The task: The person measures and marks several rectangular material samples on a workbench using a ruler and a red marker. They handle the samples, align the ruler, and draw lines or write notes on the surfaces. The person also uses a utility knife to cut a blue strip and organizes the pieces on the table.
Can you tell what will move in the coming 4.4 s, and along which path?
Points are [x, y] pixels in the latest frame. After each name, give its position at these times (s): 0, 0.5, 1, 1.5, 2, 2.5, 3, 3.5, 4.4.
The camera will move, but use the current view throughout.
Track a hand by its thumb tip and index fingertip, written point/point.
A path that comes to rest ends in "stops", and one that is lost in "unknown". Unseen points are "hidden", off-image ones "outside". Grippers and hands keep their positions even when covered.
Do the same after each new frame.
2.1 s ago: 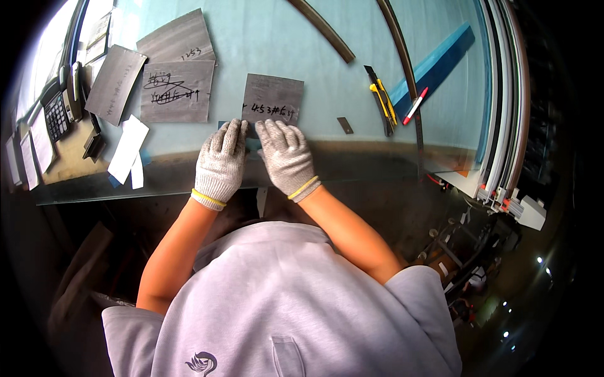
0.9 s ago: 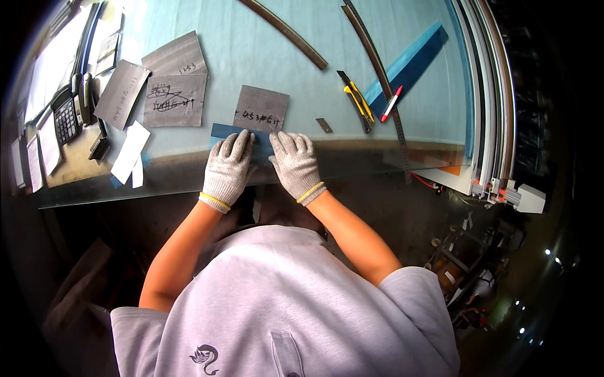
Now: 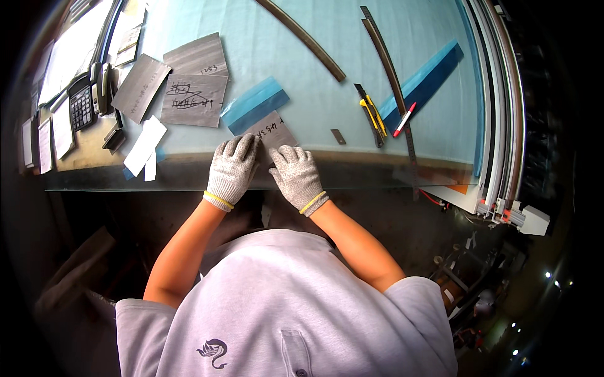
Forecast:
gray sample marked 453 with blue film edge: [265, 124] [272, 129] [264, 130] [292, 97] stops
gray sample with scribbled-out writing: [193, 100] [193, 100] [193, 100] [193, 100] [193, 100] [193, 100] [193, 100] [193, 100] [219, 156]
steel ruler: [402, 106] [402, 106] [402, 106] [402, 106] [409, 121] [465, 123] [536, 125] [509, 57] [318, 33]
red and white marker: [404, 120] [404, 120] [404, 120] [410, 151] [413, 175] [430, 181] [458, 179] [422, 136] [387, 148]
yellow utility knife: [372, 115] [372, 115] [372, 115] [372, 115] [372, 115] [372, 115] [384, 79] stops
long blue film strip: [422, 86] [422, 86] [422, 86] [422, 86] [422, 86] [422, 86] [436, 73] stops
left hand: [255, 164]/[255, 139] [260, 159]/[259, 129] [215, 150]/[203, 121] [225, 161]/[227, 135] [255, 163]/[261, 137] [325, 166]/[346, 144] [384, 102]/[393, 75] [324, 68]/[305, 44] [237, 187]/[220, 163]
right hand: [270, 171]/[272, 151] [290, 147]/[290, 128] [289, 135]/[292, 121] [401, 121]/[408, 108] [407, 164]/[415, 164] [419, 175]/[428, 176] [450, 167]/[446, 168] [406, 128]/[411, 125] [366, 145]/[377, 129]

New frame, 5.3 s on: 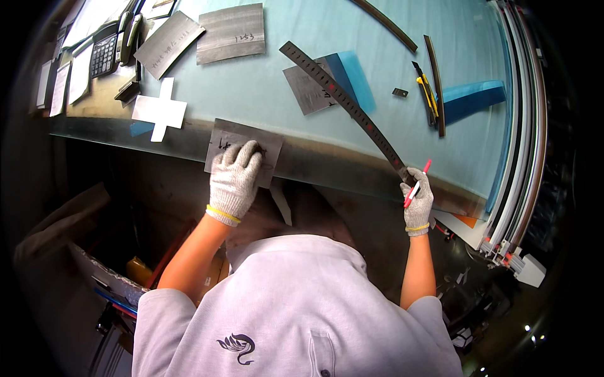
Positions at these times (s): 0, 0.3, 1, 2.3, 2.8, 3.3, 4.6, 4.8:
gray sample with scribbled-out writing: [243, 153] [243, 127] [242, 106] [246, 115] [246, 113] [248, 112] [232, 86] [232, 86]
steel ruler: [351, 107] [340, 114] [319, 129] [312, 135] [309, 135] [309, 136] [344, 85] [328, 75]
red and white marker: [417, 184] [415, 181] [401, 178] [397, 165] [396, 164] [395, 164] [403, 159] [394, 146]
left hand: [255, 172]/[261, 151] [263, 164]/[270, 139] [264, 168]/[260, 137] [246, 154]/[240, 128] [245, 153]/[239, 127] [243, 152]/[239, 127] [235, 82]/[226, 55] [254, 87]/[247, 56]
right hand: [400, 187]/[408, 172] [397, 187]/[404, 171] [386, 186]/[390, 168] [381, 173]/[386, 156] [381, 173]/[385, 157] [383, 173]/[386, 156] [384, 163]/[392, 145] [377, 150]/[384, 130]

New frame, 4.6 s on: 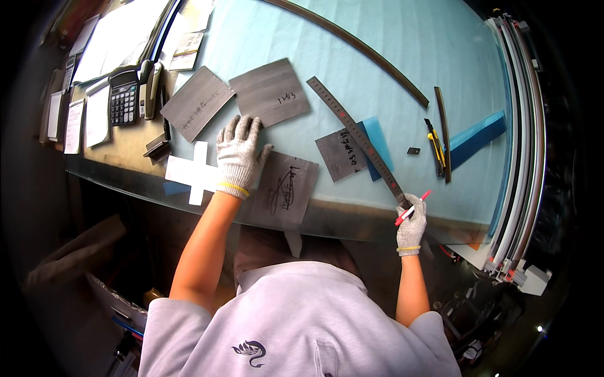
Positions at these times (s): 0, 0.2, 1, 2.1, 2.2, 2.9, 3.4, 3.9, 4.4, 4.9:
gray sample marked 1253: [270, 92] [271, 93] [285, 90] [278, 84] [279, 85] [274, 144] [303, 203] [315, 207] stops
steel ruler: [362, 140] [349, 133] [370, 134] [353, 151] [353, 152] [376, 146] [346, 192] [352, 200] stops
red and white marker: [413, 207] [407, 196] [417, 201] [415, 203] [416, 205] [425, 222] [417, 232] [421, 221] stops
left hand: [266, 145]/[256, 118] [284, 151]/[278, 122] [277, 115]/[246, 77] [267, 114]/[263, 86] [264, 110]/[264, 85] [255, 171]/[257, 143] [306, 234]/[285, 201] [302, 227]/[298, 205] stops
right hand: [397, 211]/[405, 195] [391, 201]/[398, 185] [403, 203]/[409, 189] [398, 206]/[404, 190] [397, 206]/[404, 191] [406, 220]/[415, 206] [403, 236]/[407, 221] [413, 225]/[415, 213] stops

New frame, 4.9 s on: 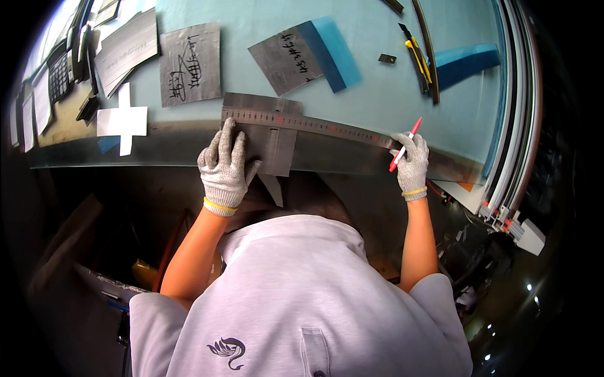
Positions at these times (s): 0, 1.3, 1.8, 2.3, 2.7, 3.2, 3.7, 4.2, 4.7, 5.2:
gray sample with scribbled-out writing: [190, 65] [190, 65] [190, 65] [190, 65] [190, 65] [196, 76] [260, 121] [278, 134] [281, 107] [261, 107]
gray sample marked 1253: [261, 134] [259, 133] [258, 124] [266, 118] [275, 116] [299, 112] [298, 117] [265, 120] [282, 86] [262, 86]
steel ruler: [316, 126] [374, 54] [375, 61] [376, 62] [386, 69] stops
red and white marker: [405, 144] [423, 123] [420, 139] [419, 133] stops
left hand: [251, 163]/[241, 135] [253, 169]/[248, 131] [234, 153]/[242, 132] [241, 143]/[242, 128] [241, 138]/[248, 113] [222, 148]/[193, 101] [241, 170]/[253, 146] [248, 130]/[218, 81] [238, 110]/[241, 101] [230, 116]/[232, 106]
right hand: [394, 153]/[397, 138] [410, 125]/[416, 108] [410, 140]/[413, 121] [411, 134]/[414, 118] [372, 113]/[363, 118] [328, 113]/[329, 122] [315, 114]/[317, 116] [301, 127]/[310, 119] [308, 127]/[305, 115] [297, 115]/[293, 107]

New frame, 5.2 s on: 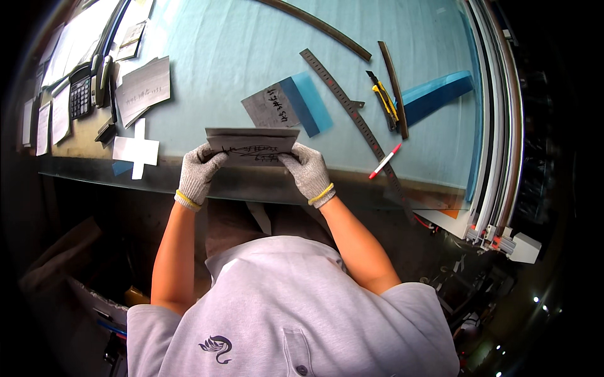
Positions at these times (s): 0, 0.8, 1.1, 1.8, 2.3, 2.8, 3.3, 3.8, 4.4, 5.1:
gray sample with scribbled-out writing: [251, 150] [253, 147] [253, 148] [266, 133] [268, 126] [258, 166] [265, 131] [266, 133] [257, 136] [254, 127]
gray sample marked 1253: [252, 133] [256, 116] [257, 116] hidden hidden hidden hidden hidden hidden hidden
left hand: [226, 156]/[227, 148] [222, 159]/[223, 159] [221, 159]/[221, 161] [228, 157]/[232, 152] [229, 147]/[230, 137] [231, 160]/[238, 148] [239, 147]/[238, 153] [255, 144]/[255, 143] [265, 143]/[250, 125] [270, 148]/[244, 120]
right hand: [280, 157]/[277, 150] [275, 161]/[282, 169] [274, 162]/[282, 171] [286, 155]/[289, 163] [290, 154]/[290, 157] [282, 169]/[283, 156] [274, 165]/[281, 177] [294, 157]/[303, 165] [281, 159]/[290, 169] [278, 157]/[274, 158]

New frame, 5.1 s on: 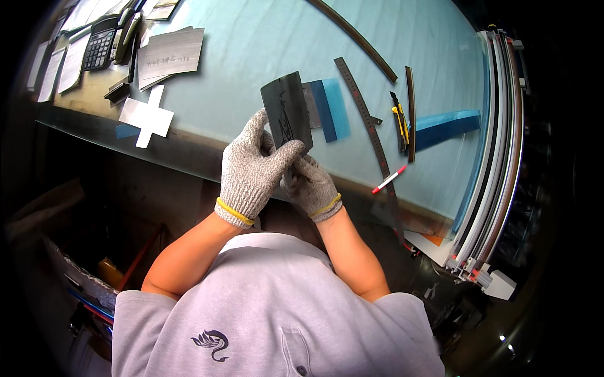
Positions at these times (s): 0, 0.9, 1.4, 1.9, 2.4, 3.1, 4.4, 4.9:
gray sample marked 453 with blue film edge: [315, 109] [315, 109] [315, 109] [312, 104] [338, 97] stops
gray sample with scribbled-out writing: [286, 120] [234, 128] [228, 128] [235, 128] [266, 149] [281, 171] [318, 122] [257, 119]
left hand: [298, 144]/[274, 111] [227, 133]/[224, 114] [224, 132]/[222, 114] [224, 132]/[221, 113] [252, 153]/[254, 133] [259, 157]/[269, 150] [309, 152]/[301, 117] [231, 123]/[228, 110]
right hand: [295, 155]/[291, 155] [272, 147]/[271, 153] [410, 148]/[417, 147] [285, 151]/[289, 128] [294, 209]/[296, 220] [311, 170]/[308, 159] [320, 153]/[321, 152] [265, 138]/[272, 158]

